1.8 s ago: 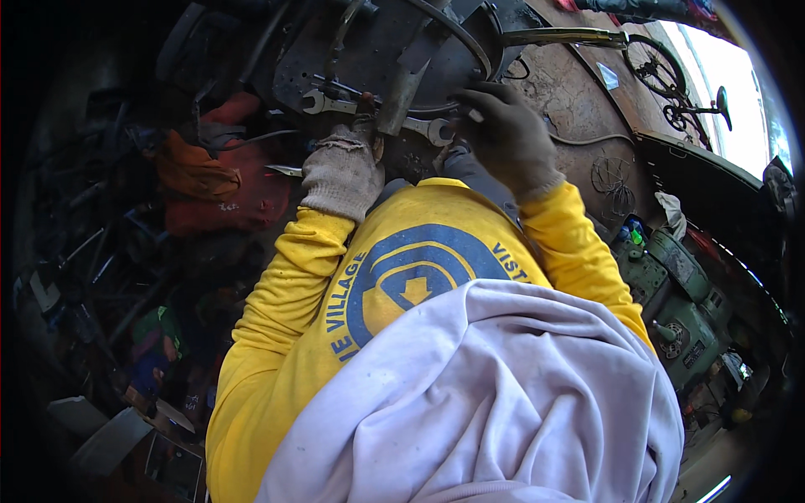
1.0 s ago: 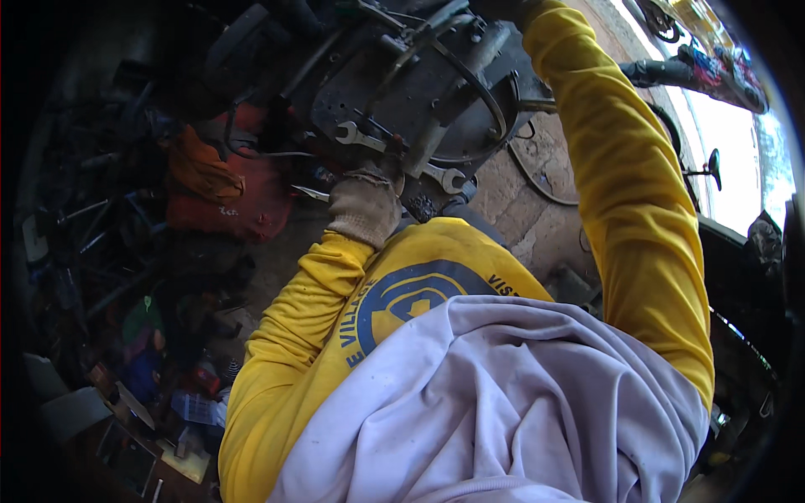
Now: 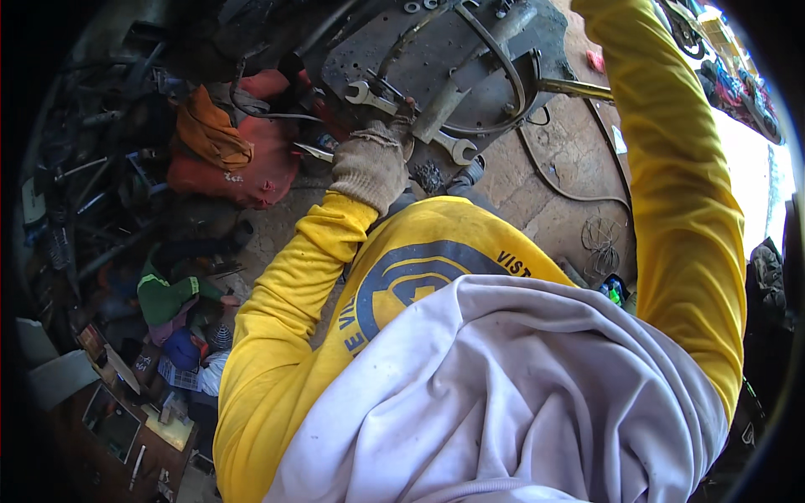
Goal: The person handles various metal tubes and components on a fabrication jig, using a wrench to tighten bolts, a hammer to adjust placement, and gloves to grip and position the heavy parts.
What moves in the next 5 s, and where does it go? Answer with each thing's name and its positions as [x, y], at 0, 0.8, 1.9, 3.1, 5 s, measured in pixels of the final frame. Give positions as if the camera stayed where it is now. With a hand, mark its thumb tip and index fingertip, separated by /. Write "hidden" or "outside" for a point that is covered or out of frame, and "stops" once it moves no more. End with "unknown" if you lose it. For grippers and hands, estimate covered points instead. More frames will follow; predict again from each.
steel hammer with metal handle: hidden [475, 169] [459, 184] [456, 161] hidden
right hand: outside [488, 210]/[496, 183] [479, 201]/[489, 190] [471, 194]/[482, 187] outside

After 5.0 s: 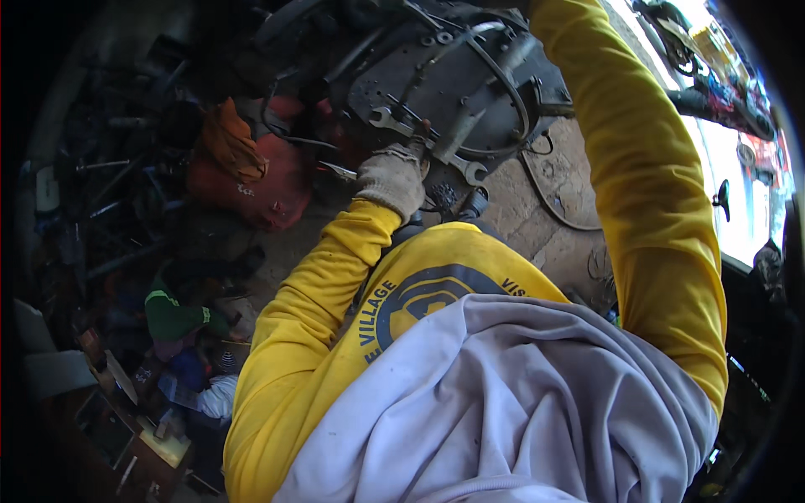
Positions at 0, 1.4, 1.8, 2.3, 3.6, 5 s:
silver locking pliers with red lever: [418, 140] [408, 142] [402, 161] [542, 200] [540, 182] [517, 190]
left hand: [414, 176]/[417, 123] [408, 179]/[406, 132] [429, 175]/[425, 118] [534, 160]/[534, 156] [442, 145]/[424, 119] [511, 195]/[512, 193]
right hand: outside [488, 181]/[498, 153] [487, 237]/[492, 170] [551, 250]/[528, 220] [549, 228]/[542, 207] [528, 247]/[520, 219]

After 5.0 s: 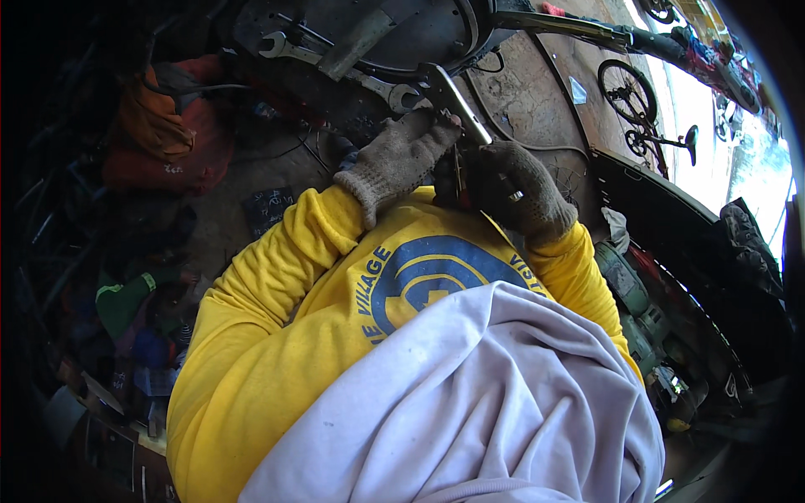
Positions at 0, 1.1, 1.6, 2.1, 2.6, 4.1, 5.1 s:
silver locking pliers with red lever: [463, 121] [458, 131] [457, 131] [458, 131] [458, 130] [446, 138] [446, 138]
left hand: [454, 128]/[456, 123] [453, 148]/[454, 109] [452, 144]/[446, 110] [452, 156]/[453, 102] [452, 150]/[453, 104] [349, 163]/[343, 139] [406, 215]/[392, 209]
right hand: [476, 192]/[466, 157] [449, 209]/[437, 182] [449, 207]/[434, 184] [458, 203]/[435, 185] [457, 185]/[434, 174] [563, 118]/[547, 110] outside

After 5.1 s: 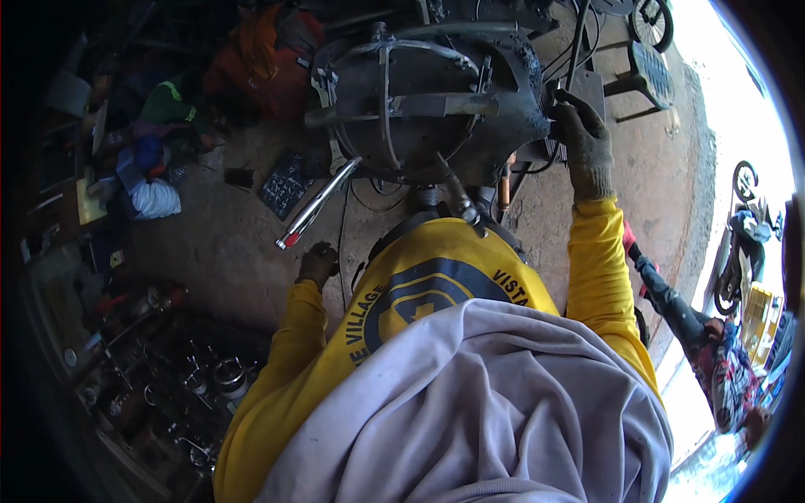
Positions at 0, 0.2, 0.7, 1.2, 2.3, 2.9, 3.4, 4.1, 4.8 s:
left hand: [334, 260]/[333, 249] [348, 294]/[346, 281] [361, 308]/[360, 303] [182, 329]/[178, 309] [259, 202]/[256, 190] [306, 174]/[305, 166] [312, 152]/[308, 138] [325, 130]/[314, 111] [335, 116]/[343, 105]
right hand: [562, 103]/[556, 94] [527, 48]/[530, 27] outside outside [570, 143]/[566, 106] [592, 177]/[586, 128] [456, 1]/outside [439, 3]/outside [448, 313]/[463, 270]

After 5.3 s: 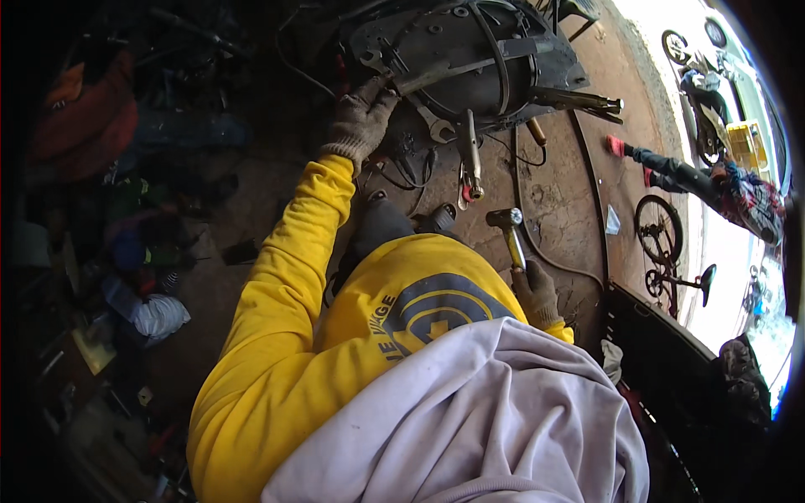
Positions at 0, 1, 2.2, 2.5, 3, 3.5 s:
steel hammer with metal handle: [511, 234] [460, 134] [531, 122] [456, 119] [477, 137] [493, 188]
left hand: [392, 92]/[392, 83] [389, 62]/[399, 44] [386, 65]/[398, 45] [385, 70]/[400, 45] [380, 70]/[396, 43] [378, 66]/[395, 42]
right hand: [516, 268]/[515, 271] [430, 180]/[436, 177] [416, 156]/[450, 135] [420, 159]/[438, 156] [439, 173]/[443, 168] [465, 218]/[469, 216]

